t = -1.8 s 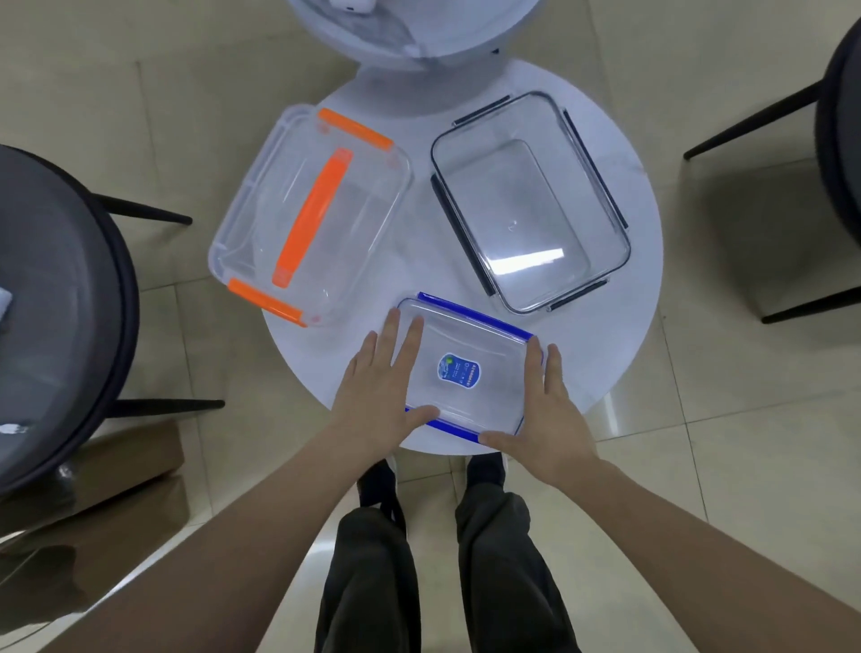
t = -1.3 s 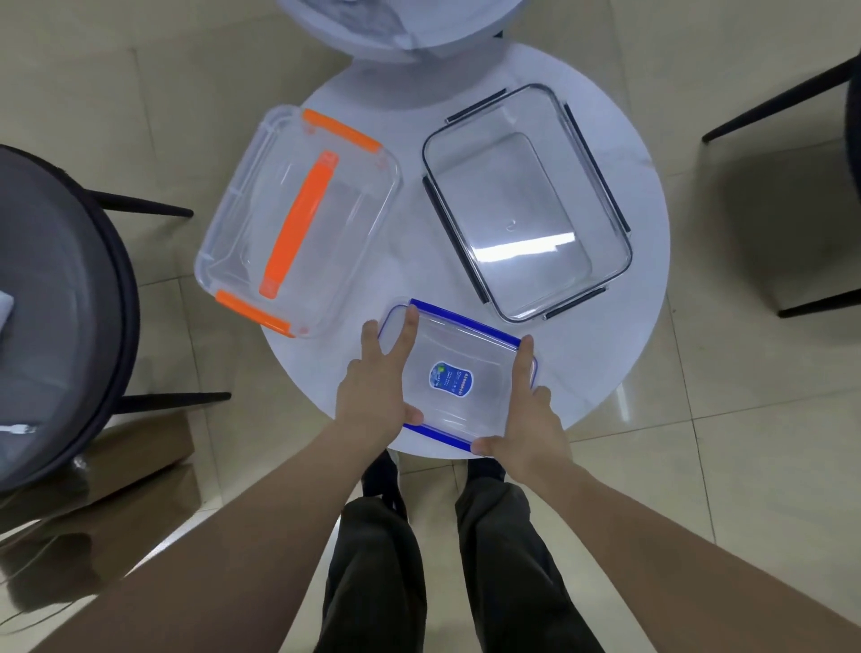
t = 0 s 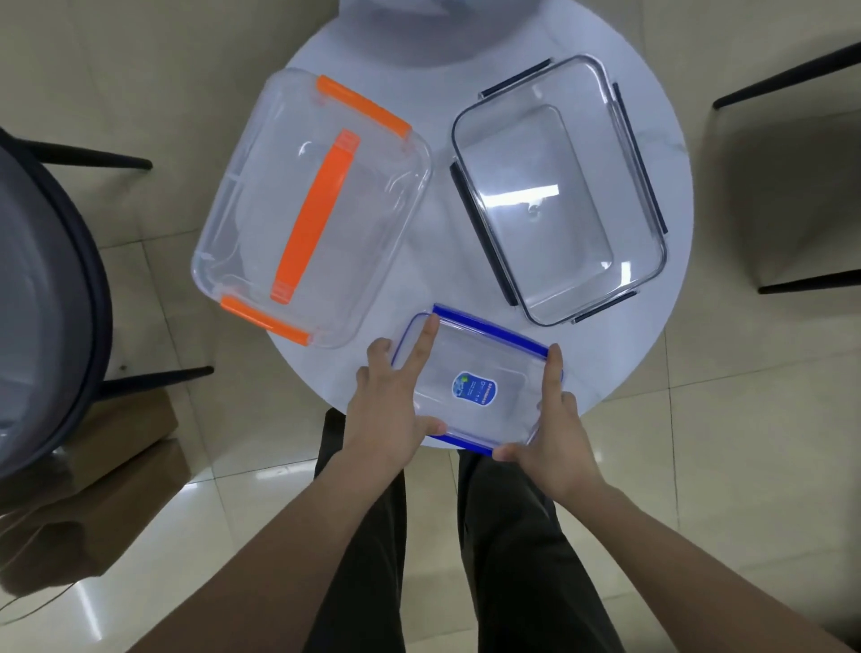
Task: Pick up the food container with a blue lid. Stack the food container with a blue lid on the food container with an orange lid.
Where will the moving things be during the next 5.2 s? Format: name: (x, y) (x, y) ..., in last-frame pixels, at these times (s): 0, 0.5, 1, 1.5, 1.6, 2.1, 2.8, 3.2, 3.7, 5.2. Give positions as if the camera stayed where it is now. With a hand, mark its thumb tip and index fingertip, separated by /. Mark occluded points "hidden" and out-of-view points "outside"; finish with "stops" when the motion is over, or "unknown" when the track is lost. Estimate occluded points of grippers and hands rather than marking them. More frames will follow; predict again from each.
clear container with blue-clipped lid: (475, 386) (488, 423) (482, 396) (422, 322) (412, 309) (332, 232) (279, 191) (291, 196) (293, 193) (312, 197)
left hand: (445, 419)/(423, 315) (418, 410)/(387, 375) (374, 394)/(363, 371) (323, 389)/(323, 358) (314, 384)/(313, 351) (260, 332)/(235, 269) (213, 285)/(202, 248) (223, 290)/(207, 257) (208, 183)/(207, 175) (223, 192)/(227, 195)
right hand: (481, 439)/(546, 347) (533, 466)/(597, 373) (579, 393)/(598, 340) (524, 326)/(543, 283) (498, 321)/(519, 278) (394, 262)/(452, 208) (332, 189)/(388, 154) (356, 191)/(385, 164) (358, 193)/(385, 166) (358, 170)/(368, 178)

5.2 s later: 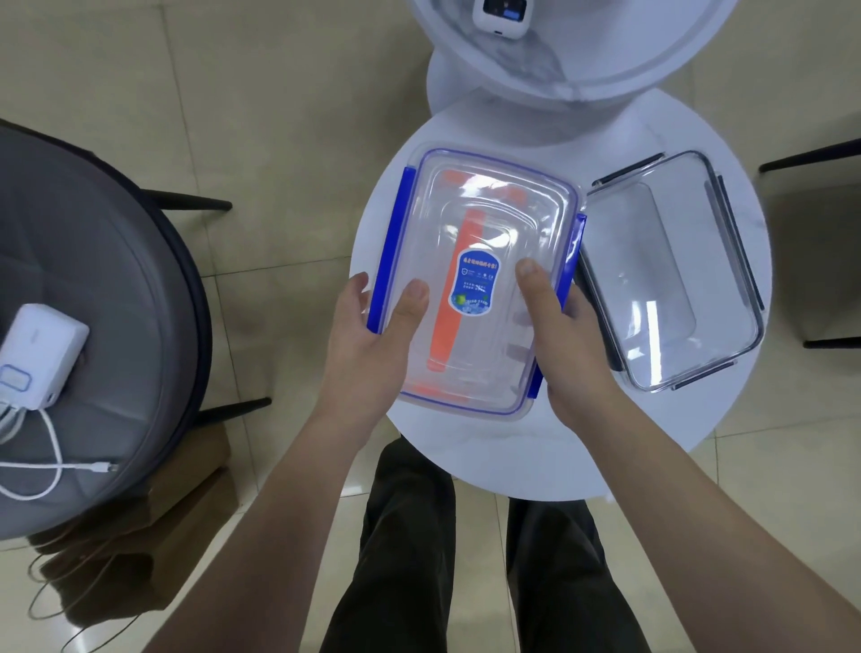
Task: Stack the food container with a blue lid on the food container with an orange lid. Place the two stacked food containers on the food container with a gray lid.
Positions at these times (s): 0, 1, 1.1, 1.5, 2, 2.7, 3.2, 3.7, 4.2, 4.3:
clear container with blue-clipped lid: (475, 281) (577, 291) (631, 289) (834, 255) (849, 230) outside outside outside outside outside
clear container with orange handle and clips: (459, 289) (536, 294) (580, 292) (754, 267) (769, 249) (793, 248) (792, 250) (759, 248) (764, 256) (759, 257)
left hand: (417, 282)/(380, 269) (494, 298)/(439, 273) (543, 294)/(478, 269) (775, 244)/(657, 221) (758, 196)/(670, 231) (790, 184)/(712, 195) (817, 172)/(726, 194) (645, 311)/(625, 304) (646, 348)/(644, 347) (656, 360)/(647, 357)
right hand: (522, 262)/(518, 263) (662, 266)/(615, 265) (736, 269)/(664, 262) outside/(832, 272) outside/(851, 239) outside/(856, 228) outside/(856, 294) (772, 384)/(760, 371) (784, 401)/(795, 386) (789, 398)/(799, 382)

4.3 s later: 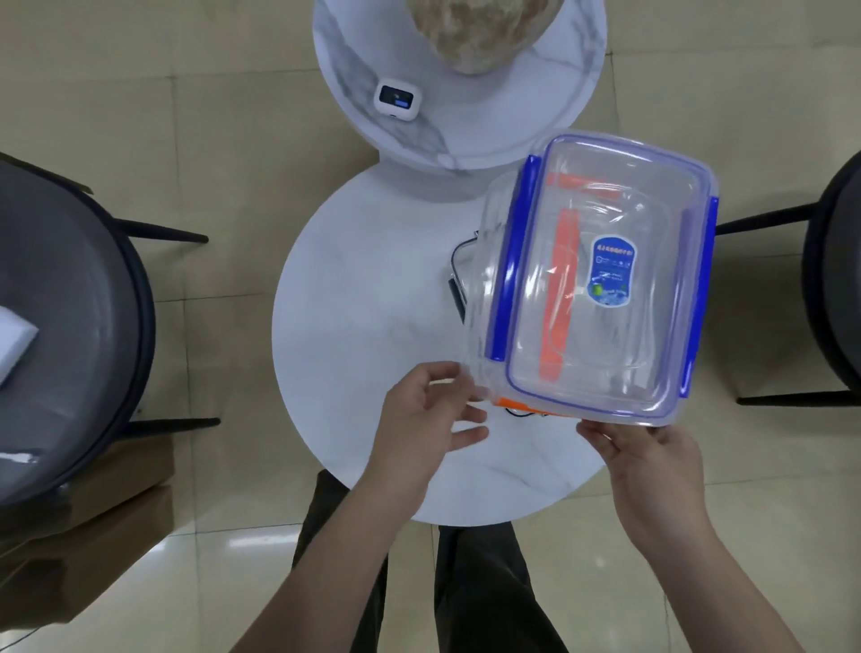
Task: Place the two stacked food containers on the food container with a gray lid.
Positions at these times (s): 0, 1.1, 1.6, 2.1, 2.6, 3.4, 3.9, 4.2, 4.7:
clear container with blue-clipped lid: (605, 276) (615, 267) (629, 261) (642, 254) stops
clear container with orange handle and clips: (562, 294) (571, 287) (582, 280) (594, 277) stops
left hand: (471, 372)/(471, 371) (525, 403)/(532, 410) (534, 396)/(542, 402) (554, 390)/(559, 401) (552, 391)/(556, 399) (459, 376)/(479, 382) (428, 331)/(438, 348) (445, 287)/(442, 300) (475, 275)/(449, 272)
right hand: (600, 416)/(598, 400) (638, 379)/(638, 351) (644, 374)/(643, 353) (661, 361)/(663, 343) (660, 361)/(664, 344) (555, 432)/(537, 430) (479, 410)/(465, 409) (498, 381)/(467, 391) (495, 381)/(481, 385)

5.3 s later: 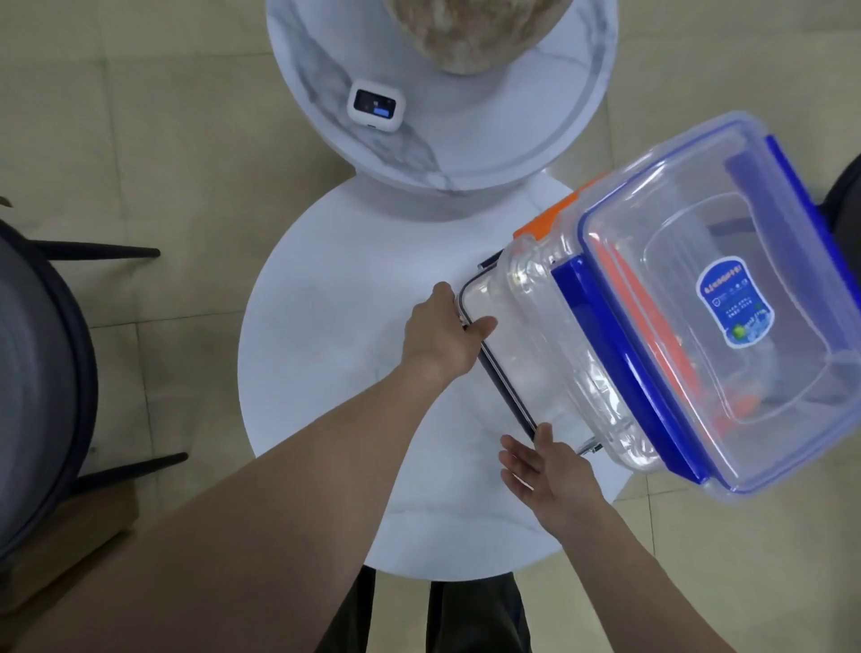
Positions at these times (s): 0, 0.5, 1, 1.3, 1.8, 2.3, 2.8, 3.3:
clear container with blue-clipped lid: (728, 304) (754, 245) (783, 178) (785, 153) stops
clear container with orange handle and clips: (648, 320) (671, 273) (701, 230) (706, 207) stops
clear container with gray-clipped lid: (574, 337) (602, 303) (620, 267) (629, 253) stops
left hand: (490, 315)/(454, 314) (518, 304)/(479, 296) (538, 271)/(493, 265) (547, 261)/(499, 257) (551, 256)/(506, 252) stops
right hand: (536, 426)/(523, 431) (583, 393)/(570, 410) (606, 356)/(594, 367) (615, 339)/(605, 355) (618, 333)/(608, 354) (616, 333)/(607, 354) (613, 333)/(606, 355) (611, 332)/(616, 356)

